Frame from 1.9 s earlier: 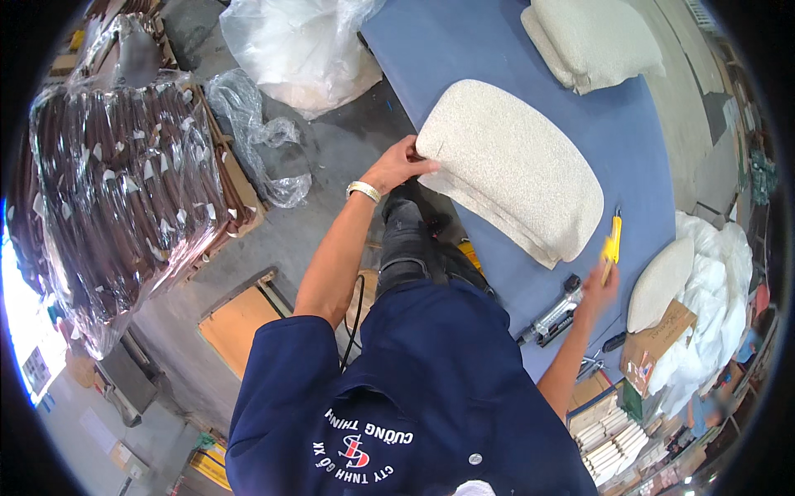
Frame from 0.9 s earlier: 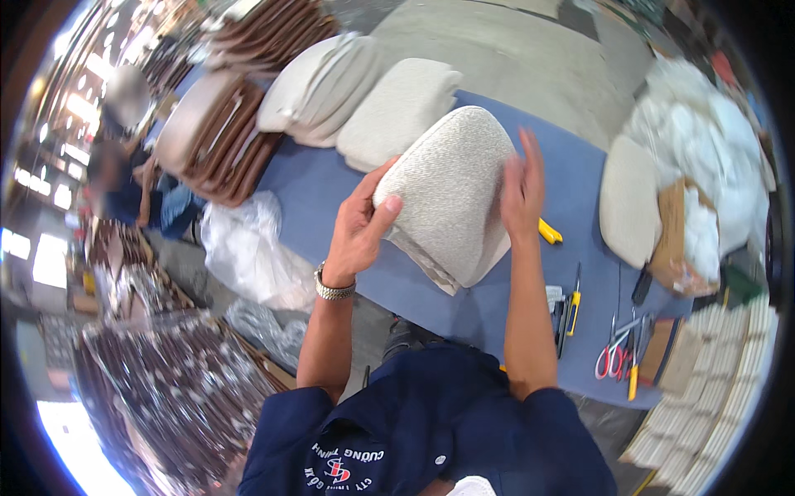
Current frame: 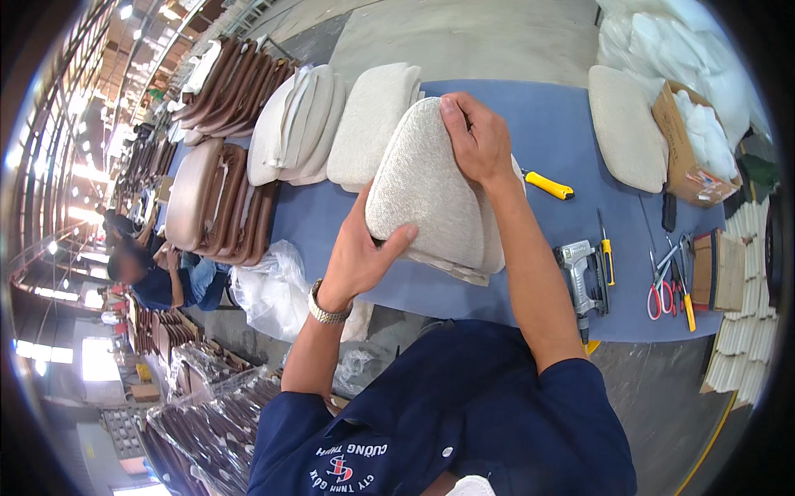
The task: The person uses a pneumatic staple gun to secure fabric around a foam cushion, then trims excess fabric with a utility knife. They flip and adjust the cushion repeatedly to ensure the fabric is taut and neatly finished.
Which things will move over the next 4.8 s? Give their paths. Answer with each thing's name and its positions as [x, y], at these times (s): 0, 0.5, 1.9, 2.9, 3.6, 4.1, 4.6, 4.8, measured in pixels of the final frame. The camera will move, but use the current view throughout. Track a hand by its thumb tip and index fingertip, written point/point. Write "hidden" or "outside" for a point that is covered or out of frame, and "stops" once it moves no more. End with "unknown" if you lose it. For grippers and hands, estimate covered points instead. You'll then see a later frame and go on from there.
beige fabric-covered cushion: [431, 192] [400, 214] [422, 195] [431, 249] [434, 252] [437, 268] [465, 171] [474, 216]
left hand: [414, 227]/[385, 175] [365, 242]/[350, 203] [345, 194]/[355, 154] [473, 283]/[479, 248] [347, 258]/[354, 266] [359, 254]/[370, 263] [431, 274]/[406, 217] [479, 226]/[441, 171]
right hand: [445, 103]/[443, 105] [367, 204]/[378, 158] [477, 242]/[498, 219] [519, 283]/[522, 276] [515, 216]/[518, 215] [519, 218]/[523, 220] [480, 225]/[477, 229] [499, 229]/[489, 231]

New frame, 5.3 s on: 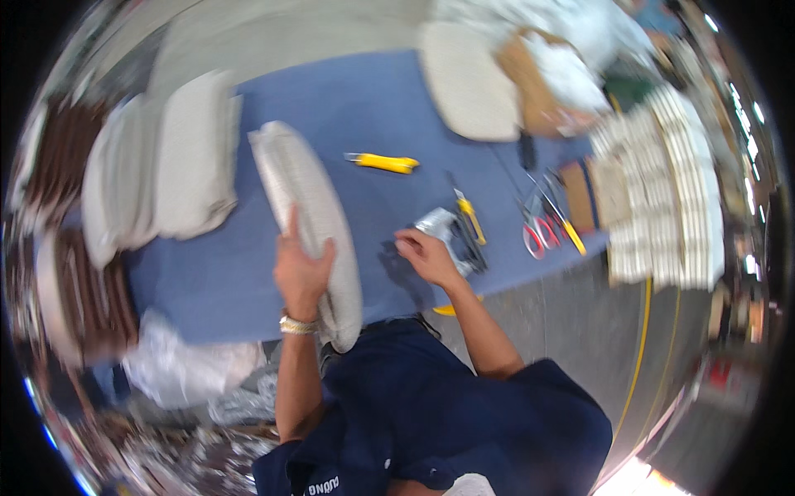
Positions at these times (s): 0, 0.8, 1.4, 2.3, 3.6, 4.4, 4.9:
beige fabric-covered cushion: [313, 229] [311, 231] [315, 225] [317, 220] [319, 218] [316, 218] [313, 213]
yellow utility knife: [384, 162] [379, 167] [351, 125] [289, 148] [302, 156] [311, 158] [303, 140]
left hand: [329, 244]/[294, 206] [291, 175]/[274, 176] [278, 149]/[273, 163] [286, 143]/[282, 159] stops
right hand: [399, 246]/[398, 236] [390, 180]/[395, 159] [381, 126]/[359, 111] [297, 159]/[296, 133] [318, 169]/[308, 147] [327, 178]/[322, 147] [309, 151]/[306, 127]

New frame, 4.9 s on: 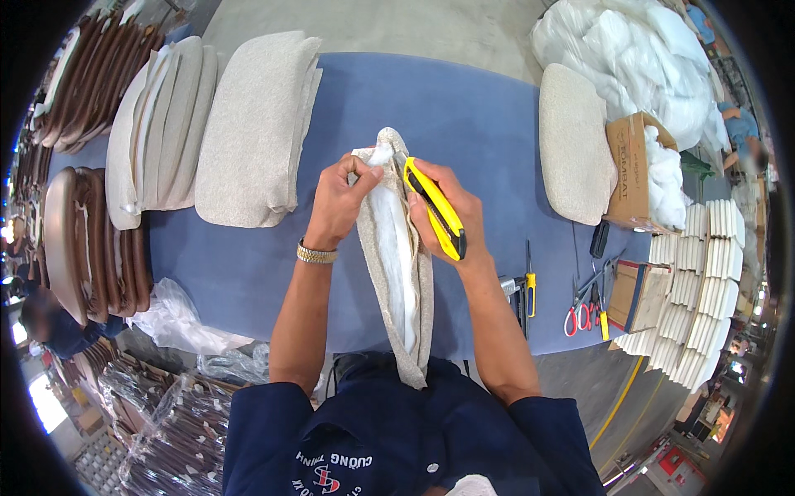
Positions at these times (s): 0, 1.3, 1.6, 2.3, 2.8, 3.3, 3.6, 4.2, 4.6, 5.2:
beige fabric-covered cushion: [397, 257] [401, 262] [400, 258] [400, 254] [397, 259] [401, 261] [398, 263] [403, 267] [407, 263] [421, 270]
yellow utility knife: [434, 207] [445, 235] [450, 247] [452, 310] [439, 305] [444, 316] [445, 353] [449, 342] [444, 372] [444, 381]
left hand: [380, 170]/[369, 185] [389, 181]/[375, 193] [386, 181]/[373, 198] [368, 170]/[377, 177] [415, 219]/[390, 216] [385, 221]/[378, 233] [373, 221]/[375, 226] [399, 274]/[389, 278] [376, 260]/[375, 263] [421, 305]/[403, 305]
right hand: [417, 195]/[419, 164] [426, 227]/[429, 196] [431, 235]/[432, 206] [437, 301]/[441, 271] [423, 296]/[428, 266] [429, 308]/[434, 281] [429, 342]/[436, 316] [437, 332]/[443, 307] [428, 363]/[438, 345] [430, 373]/[444, 355]

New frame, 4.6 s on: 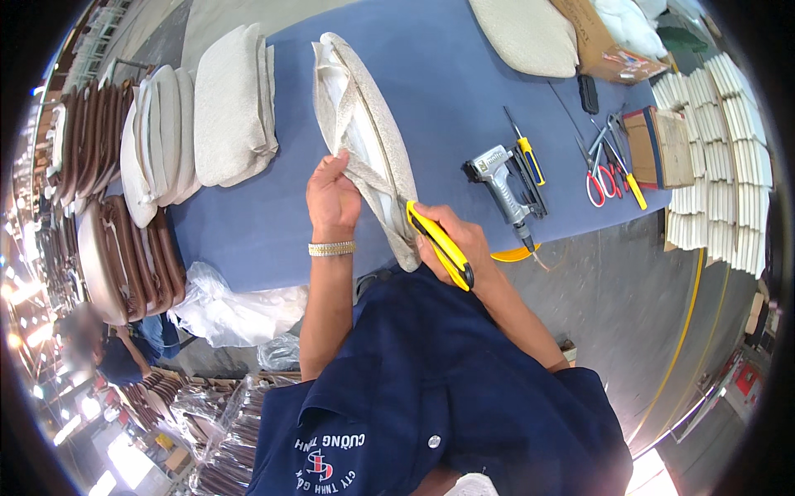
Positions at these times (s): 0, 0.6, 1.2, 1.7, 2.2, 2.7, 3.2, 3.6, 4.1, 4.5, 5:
beige fabric-covered cushion: [370, 146] [375, 139] [372, 143] [368, 140] [365, 140] [372, 133] [389, 147] [385, 146] [388, 148] [366, 143] [341, 164]
yellow utility knife: [439, 243] [447, 259] [444, 284] [432, 296] [443, 267] [444, 260] [464, 270] [464, 281] [463, 291] [536, 239] [563, 169]
beige fabric strip: hidden hidden hidden hidden hidden hidden hidden hidden hidden [357, 186] [139, 284]
left hand: [340, 152]/[339, 155] [396, 182]/[380, 187] [361, 179]/[353, 188] [403, 205]/[377, 210] [388, 204]/[378, 216] [400, 205]/[389, 216] [408, 206]/[396, 215] [400, 208]/[391, 217] [388, 199]/[384, 206] [361, 201]/[354, 215] [119, 299]/[119, 284]
right hand: [419, 238]/[419, 210] [426, 250]/[431, 222] [422, 274]/[428, 249] [412, 283]/[416, 254] [422, 253]/[429, 224] [425, 244]/[433, 216] [441, 258]/[451, 231] [441, 272]/[452, 245] [442, 282]/[452, 253] [515, 228]/[527, 210] [558, 170]/[571, 175]

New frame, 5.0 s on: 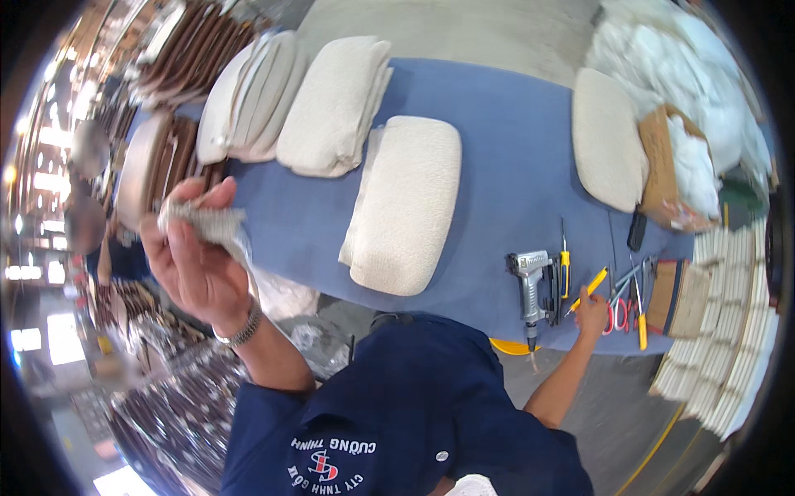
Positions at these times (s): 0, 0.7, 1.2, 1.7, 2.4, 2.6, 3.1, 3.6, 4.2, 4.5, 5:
beige fabric-covered cushion: [405, 205] [405, 205] [405, 205] [409, 205] [410, 204] [415, 199] [427, 214] [396, 175] [430, 202] [443, 204] [433, 208]
beige fabric strip: [209, 223] [384, 289] [459, 396] hidden hidden hidden hidden hidden hidden hidden hidden
left hand: [183, 225]/[189, 213] [377, 305]/[373, 297] [365, 361]/[374, 340] [380, 266]/[372, 241] [419, 254]/[403, 224] [419, 257]/[403, 228] [375, 284]/[387, 291] [266, 171]/[273, 130] [405, 202]/[425, 194] [428, 197]/[437, 179] [414, 188]/[420, 173]
right hand: [584, 289]/[593, 296] [401, 307]/[395, 287] [466, 393]/[469, 388] [480, 300]/[488, 291] [404, 136]/[408, 113] [398, 148]/[399, 126] [433, 127]/[456, 127] [504, 257]/[491, 260] [402, 250]/[432, 218] [417, 248]/[438, 213] [443, 109]/[444, 102]

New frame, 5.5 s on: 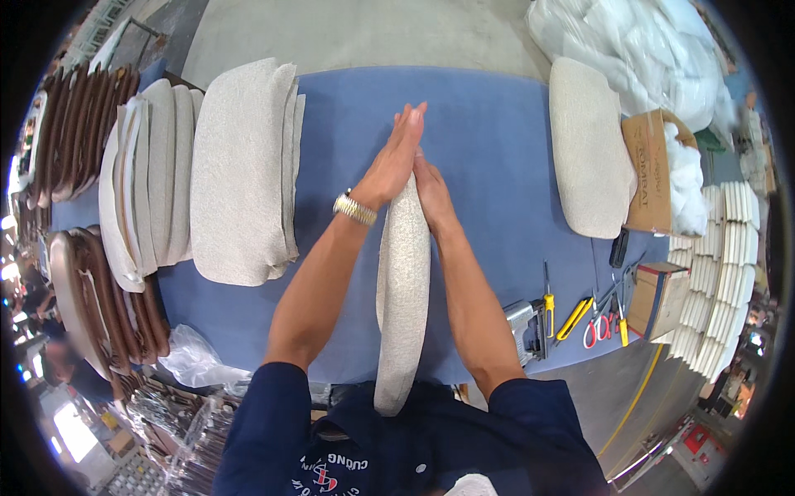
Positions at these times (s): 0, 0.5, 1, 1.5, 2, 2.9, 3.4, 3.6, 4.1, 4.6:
beige fabric-covered cushion: [405, 279] [413, 274] [417, 372] [428, 244] [438, 261] [391, 283] [328, 423] [324, 368] [313, 334] [360, 327]
left hand: [411, 118]/[419, 111] [378, 170]/[409, 142] [370, 383]/[400, 240] [410, 297]/[412, 256] [409, 307]/[419, 283] [373, 290]/[385, 242] [316, 448]/[242, 417] [266, 427]/[230, 388] [210, 416]/[187, 340] [201, 274]/[223, 245]
right hand: [420, 151]/[399, 156] [478, 162]/[437, 131] [509, 363]/[504, 226] [454, 290]/[425, 252] [464, 303]/[453, 266] [450, 304]/[441, 245] [320, 354]/[293, 313] [411, 274]/[403, 275] [428, 295]/[416, 289] [450, 378]/[458, 347]

